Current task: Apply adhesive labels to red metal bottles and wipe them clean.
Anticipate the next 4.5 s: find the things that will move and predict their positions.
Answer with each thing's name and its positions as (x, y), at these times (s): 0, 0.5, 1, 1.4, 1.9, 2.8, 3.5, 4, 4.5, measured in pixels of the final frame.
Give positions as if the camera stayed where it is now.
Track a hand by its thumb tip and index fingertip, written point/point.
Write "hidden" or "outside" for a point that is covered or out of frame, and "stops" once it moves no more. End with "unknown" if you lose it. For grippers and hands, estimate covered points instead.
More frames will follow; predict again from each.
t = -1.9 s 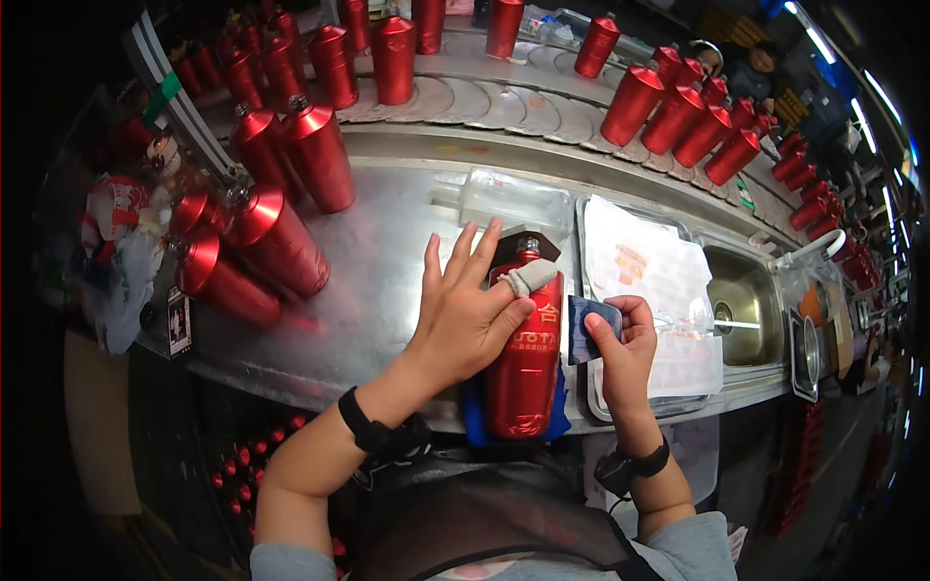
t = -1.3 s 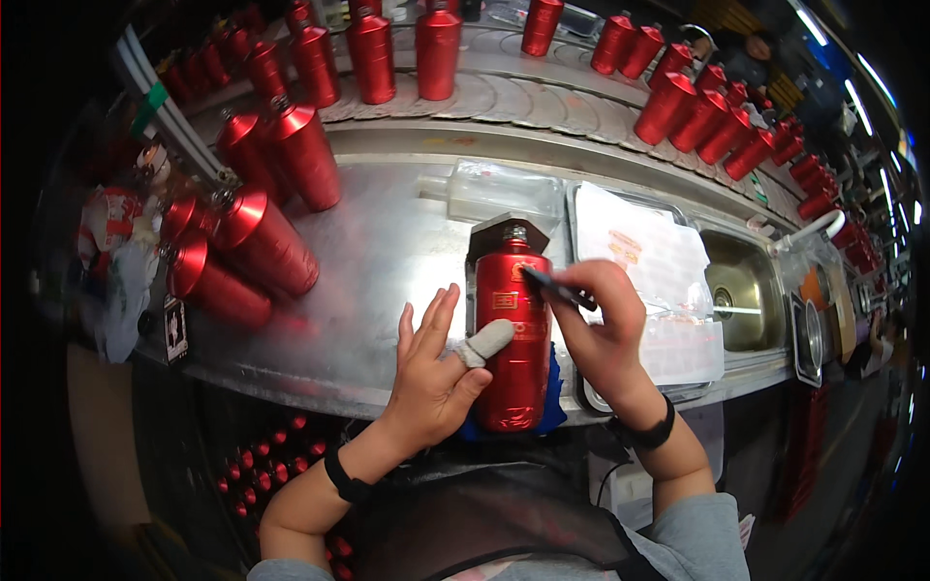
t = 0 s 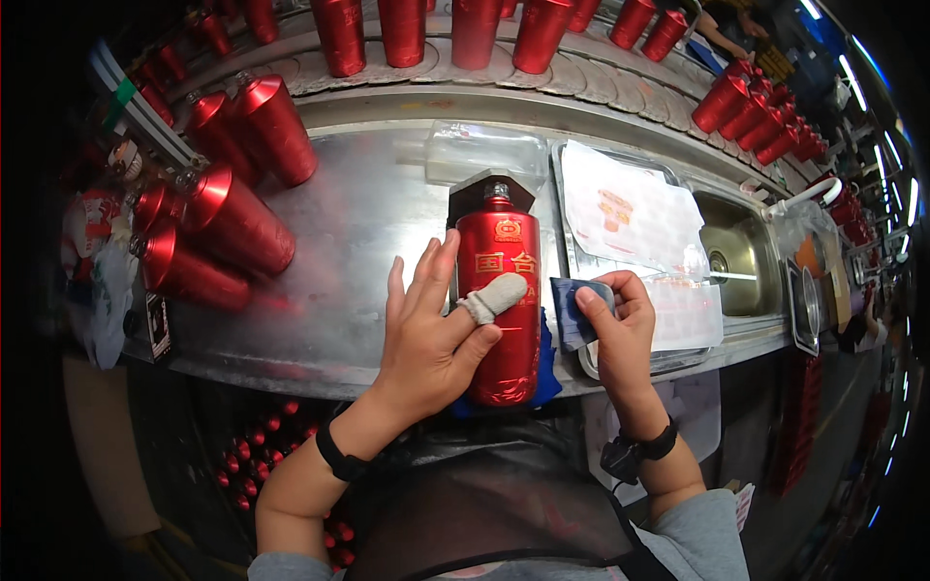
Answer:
blue squeegee card: (578, 311) (550, 328) (639, 315) (646, 291) (652, 300) hidden hidden hidden hidden
small clear label with square gold seal: hidden hidden hidden hidden hidden (499, 349) (507, 373) (512, 334) (513, 334)
left hand: (496, 326)/(500, 282) (469, 335)/(481, 290) (424, 332)/(415, 281) (425, 327)/(414, 279) (440, 335)/(420, 287) (494, 366)/(471, 284) (483, 382)/(478, 316) (498, 346)/(487, 275) (492, 348)/(474, 278)
right hand: (581, 290)/(595, 284) (547, 317)/(559, 300) (617, 325)/(637, 313) (629, 304)/(640, 283) (639, 290)/(646, 279) (521, 357)/(537, 346) (523, 389)/(527, 385) (533, 354)/(537, 357) unknown

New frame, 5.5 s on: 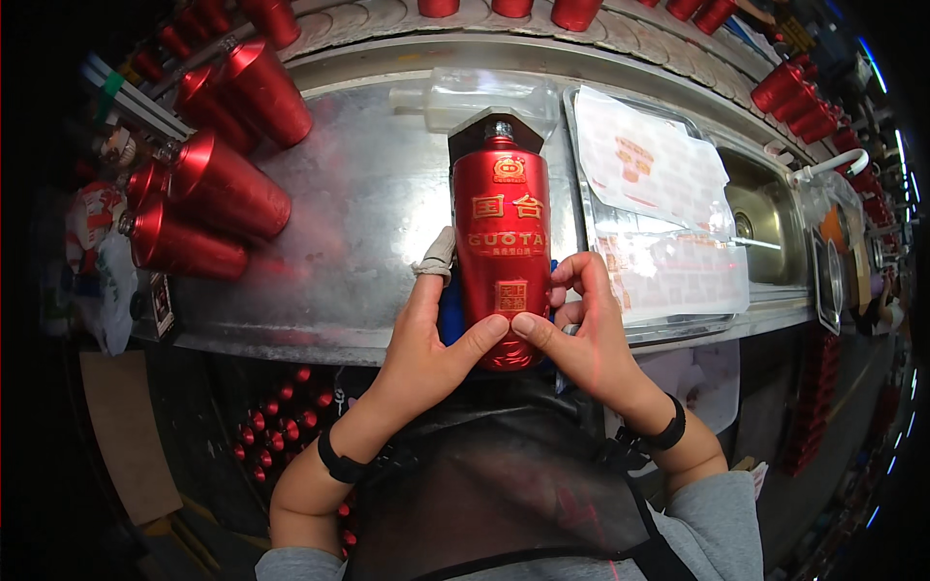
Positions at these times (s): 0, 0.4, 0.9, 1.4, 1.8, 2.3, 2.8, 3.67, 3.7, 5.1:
right hand: (517, 322)/(558, 279) (527, 320)/(559, 278) (515, 291)/(560, 259) (524, 323)/(560, 277) (525, 310)/(560, 267) (529, 314)/(564, 268) (526, 321)/(563, 269) (531, 310)/(564, 270) (530, 311)/(563, 269) (536, 304)/(560, 269)

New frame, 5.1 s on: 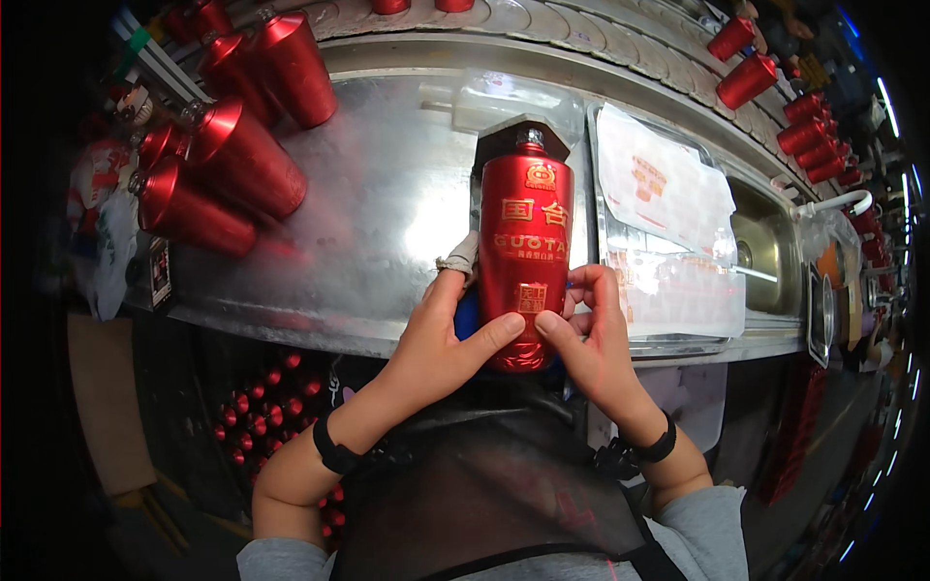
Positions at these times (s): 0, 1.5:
small clear label with square gold seal: (530, 299) (564, 277)
left hand: (516, 312)/(486, 239) (552, 295)/(499, 233)
right hand: (544, 309)/(569, 278) (575, 288)/(590, 255)

